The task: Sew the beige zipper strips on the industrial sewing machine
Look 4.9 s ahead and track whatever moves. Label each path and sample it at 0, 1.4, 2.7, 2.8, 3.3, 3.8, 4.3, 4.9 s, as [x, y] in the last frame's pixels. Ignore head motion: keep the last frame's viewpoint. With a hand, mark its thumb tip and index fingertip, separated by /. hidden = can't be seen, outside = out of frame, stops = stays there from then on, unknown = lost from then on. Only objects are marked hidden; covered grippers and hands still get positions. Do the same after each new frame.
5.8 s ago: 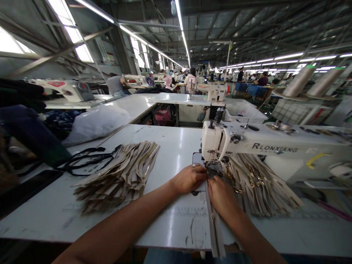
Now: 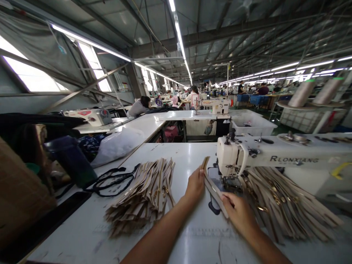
beige zipper strip: [214, 190] [219, 191] [224, 187] [224, 188] [224, 188] [227, 192] [228, 192] [226, 188]
left hand: [203, 170]/[204, 172] [219, 188]/[221, 190] [224, 180]/[223, 185] [224, 180]/[222, 185] [222, 180]/[222, 184] [226, 201]/[228, 194] [230, 205]/[232, 203] [228, 201]/[228, 203]
right hand: [221, 196]/[218, 200] [232, 202]/[226, 205] [231, 198]/[226, 197] [232, 200]/[226, 198] [232, 200]/[226, 198] [235, 204]/[230, 202] [235, 207]/[233, 209] [234, 204]/[231, 204]

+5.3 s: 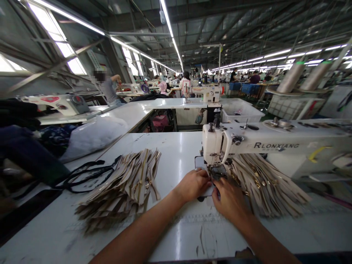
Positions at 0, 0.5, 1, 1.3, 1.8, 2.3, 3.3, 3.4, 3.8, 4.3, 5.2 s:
beige zipper strip: [210, 175] [209, 172] [209, 172] [208, 172] [199, 168] [222, 212] [225, 222] [225, 221] [226, 221] [226, 220] [224, 218]
left hand: [211, 183]/[209, 185] [209, 180]/[211, 173] [208, 181]/[210, 173] [207, 179]/[208, 172] [198, 187]/[200, 195] [219, 181]/[207, 176] [211, 182]/[212, 185] [211, 183]/[213, 183] [211, 183]/[215, 182] [212, 183]/[213, 183] [212, 180]/[214, 181]

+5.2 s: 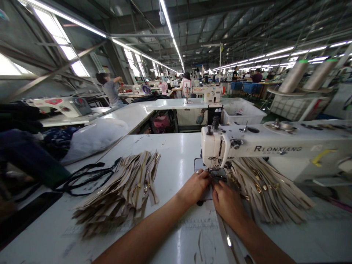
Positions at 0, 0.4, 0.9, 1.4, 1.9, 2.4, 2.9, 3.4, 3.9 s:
beige zipper strip: [223, 224] [223, 224] [223, 226] [223, 229] [223, 229] [221, 221] [213, 202] [211, 198] [210, 200]
right hand: [216, 188]/[212, 188] [215, 187]/[211, 187] [215, 187]/[211, 185] [220, 197]/[215, 190] [221, 204]/[215, 198] [219, 197]/[212, 195] [215, 187]/[211, 180] [214, 187]/[210, 180] [213, 187]/[209, 185]

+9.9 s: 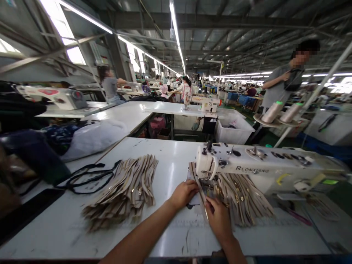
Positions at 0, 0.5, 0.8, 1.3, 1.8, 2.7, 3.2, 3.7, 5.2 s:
left hand: [198, 190]/[201, 192] [201, 193]/[205, 191] [201, 194]/[205, 193] [201, 194]/[203, 193] [201, 195]/[203, 195] [199, 183]/[199, 186] [200, 180]/[199, 185] [200, 180]/[199, 184] [201, 199]/[205, 197]
right hand: [208, 203]/[204, 198] [209, 203]/[204, 199] [209, 203]/[204, 199] [210, 208]/[204, 205] [210, 207]/[205, 206] [205, 198]/[200, 195] [204, 196]/[200, 191] [204, 197]/[201, 192] [207, 206]/[204, 205]

